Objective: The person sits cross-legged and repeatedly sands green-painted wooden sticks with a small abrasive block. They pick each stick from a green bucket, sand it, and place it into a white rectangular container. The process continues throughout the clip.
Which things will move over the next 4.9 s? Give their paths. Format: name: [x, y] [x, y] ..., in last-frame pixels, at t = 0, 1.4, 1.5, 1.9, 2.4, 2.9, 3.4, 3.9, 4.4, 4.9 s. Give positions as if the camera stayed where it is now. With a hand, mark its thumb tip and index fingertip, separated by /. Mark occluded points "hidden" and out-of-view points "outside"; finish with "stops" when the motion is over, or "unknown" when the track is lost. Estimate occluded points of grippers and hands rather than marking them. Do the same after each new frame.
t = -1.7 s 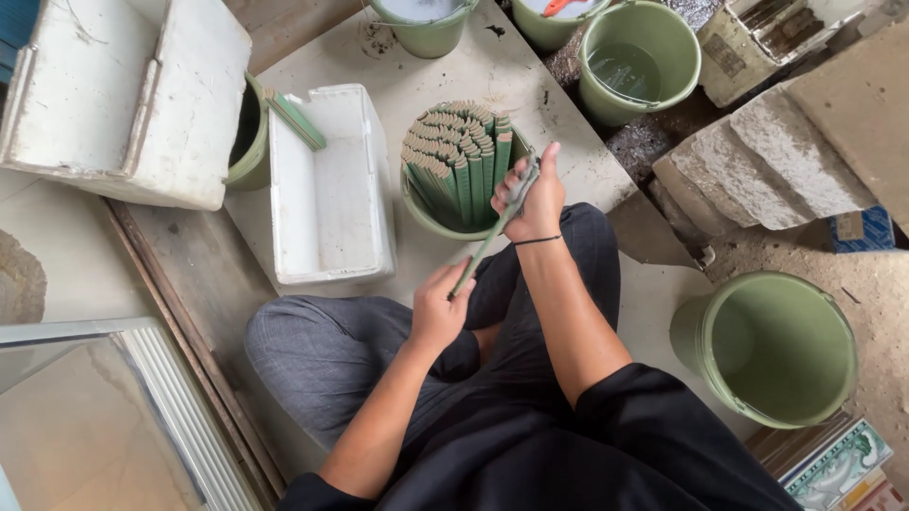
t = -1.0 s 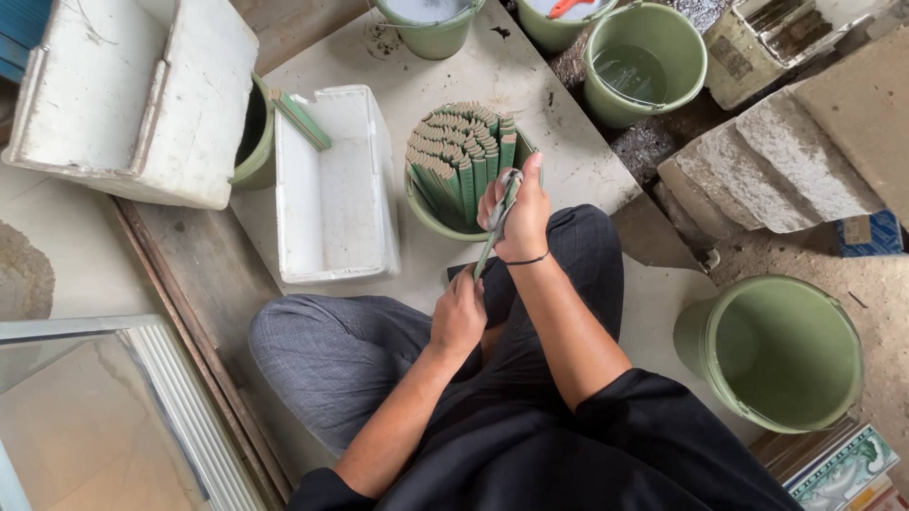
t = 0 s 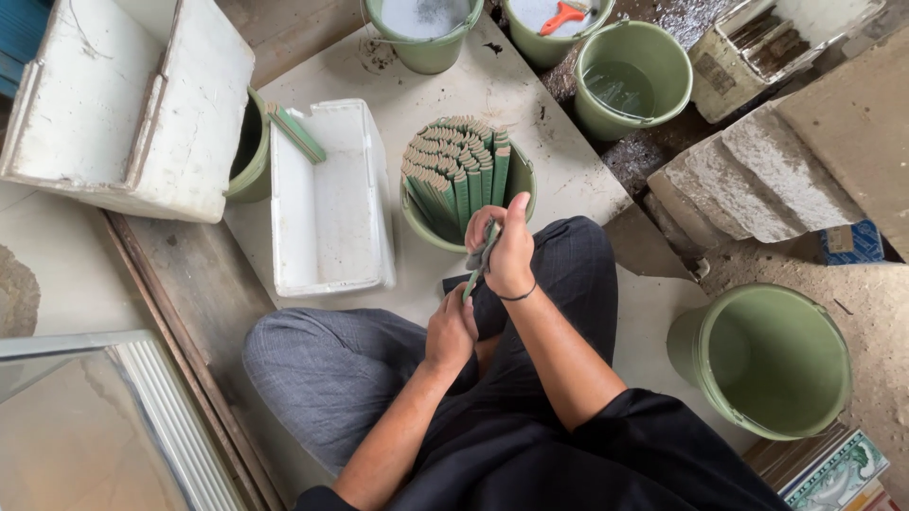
grey sanding pad: [484, 247] [464, 276] [467, 273] [479, 261] [495, 245] [514, 227] [487, 258] [466, 282] [458, 291] [459, 294]
green and tan flat stick: [479, 267] [454, 258] [449, 264] [425, 268] [418, 209] [408, 215] [410, 200] [274, 137] [301, 129] [297, 137]
left hand: [465, 296]/[468, 284] [466, 272]/[454, 243] [446, 253]/[463, 246] [372, 237]/[394, 225] [446, 247]/[459, 238] [420, 217]/[434, 199] [420, 208]/[438, 213] [261, 134]/[254, 132] [308, 137]/[300, 134] [291, 133]/[296, 127]
right hand: [529, 195]/[478, 241] [484, 260]/[478, 297] [473, 268]/[465, 304] [448, 264]/[461, 291] [477, 209]/[483, 245] [535, 182]/[501, 210] [436, 217]/[426, 193] [468, 268]/[461, 262] [455, 285]/[447, 278] [456, 286]/[448, 279]

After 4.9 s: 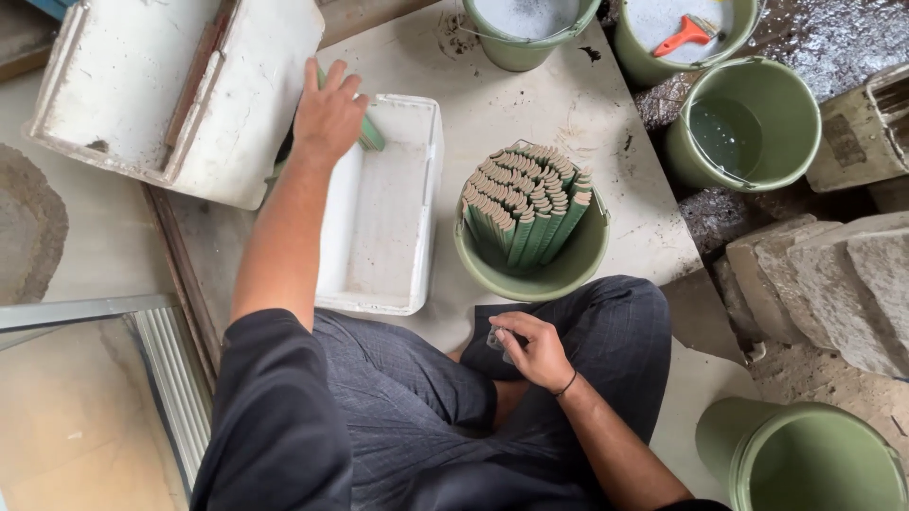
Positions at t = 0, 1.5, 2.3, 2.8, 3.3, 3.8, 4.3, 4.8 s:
grey sanding pad: [500, 341] [533, 334] [555, 270] [544, 258] [568, 255] [550, 243] [556, 266] [535, 296]
green and tan flat stick: hidden hidden [478, 240] [519, 297] [541, 277] [542, 262] [535, 290] [544, 263]
left hand: [352, 114]/[358, 106] [425, 154]/[423, 159] [461, 228]/[461, 223] [502, 269]/[504, 242] [526, 304]/[523, 286] [526, 299]/[507, 283] [520, 317]/[509, 311] [524, 303]/[516, 301]
right hand: [499, 331]/[491, 320] [540, 317]/[531, 304] [572, 260]/[577, 252] [597, 220]/[539, 246] [635, 193]/[576, 228] [624, 217]/[572, 212] [630, 209]/[565, 237] [603, 231]/[536, 267]

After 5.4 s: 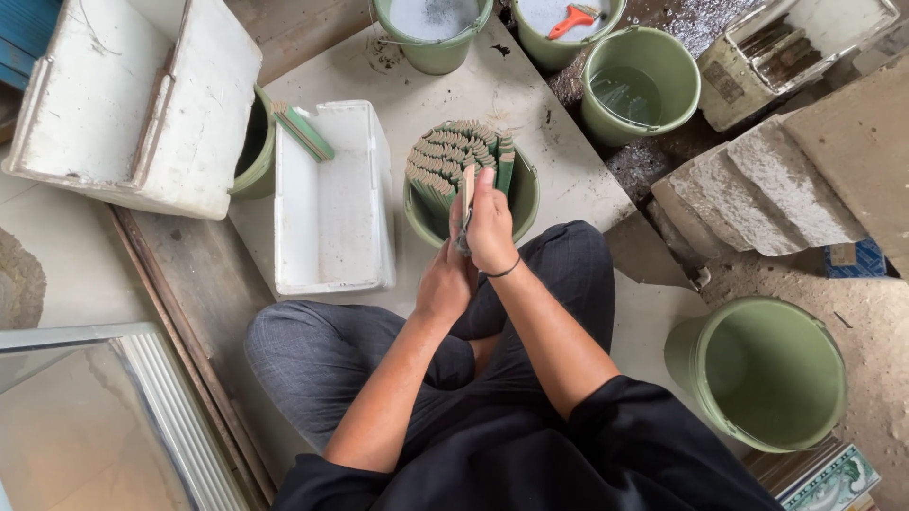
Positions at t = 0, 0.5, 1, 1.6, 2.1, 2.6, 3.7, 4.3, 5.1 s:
grey sanding pad: [464, 238] hidden hidden [524, 199] [497, 199] [477, 220] [473, 253] [449, 216] [474, 271]
green and tan flat stick: [467, 209] [445, 217] [420, 218] [454, 221] [486, 233] [477, 225] [405, 220] [447, 247] [421, 215]
left hand: [475, 251]/[465, 236] [427, 186]/[443, 197] [369, 187]/[403, 191] [432, 251]/[426, 247] [473, 278]/[471, 255] [452, 262]/[445, 227] [346, 197]/[377, 211] [404, 201]/[428, 220] [368, 198]/[401, 184]
right hand: [489, 170]/[448, 221] [462, 204]/[449, 242] [468, 195]/[463, 240] [561, 169]/[531, 173] [527, 149]/[492, 185] [499, 180]/[469, 224] [492, 214]/[458, 239] [456, 184]/[450, 191] [454, 268]/[463, 261]

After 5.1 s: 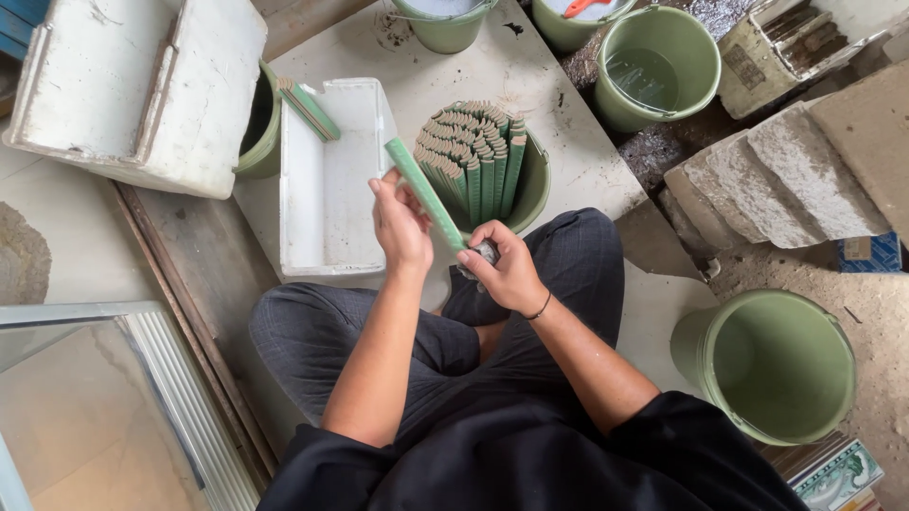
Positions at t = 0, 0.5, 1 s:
grey sanding pad: [480, 257] [475, 193] [486, 255]
green and tan flat stick: [428, 199] [450, 218] [406, 200]
left hand: [373, 180]/[407, 167] [418, 179]/[450, 171] [361, 174]/[393, 159]
right hand: [460, 254]/[470, 247] [471, 199]/[487, 153] [476, 262]/[477, 244]

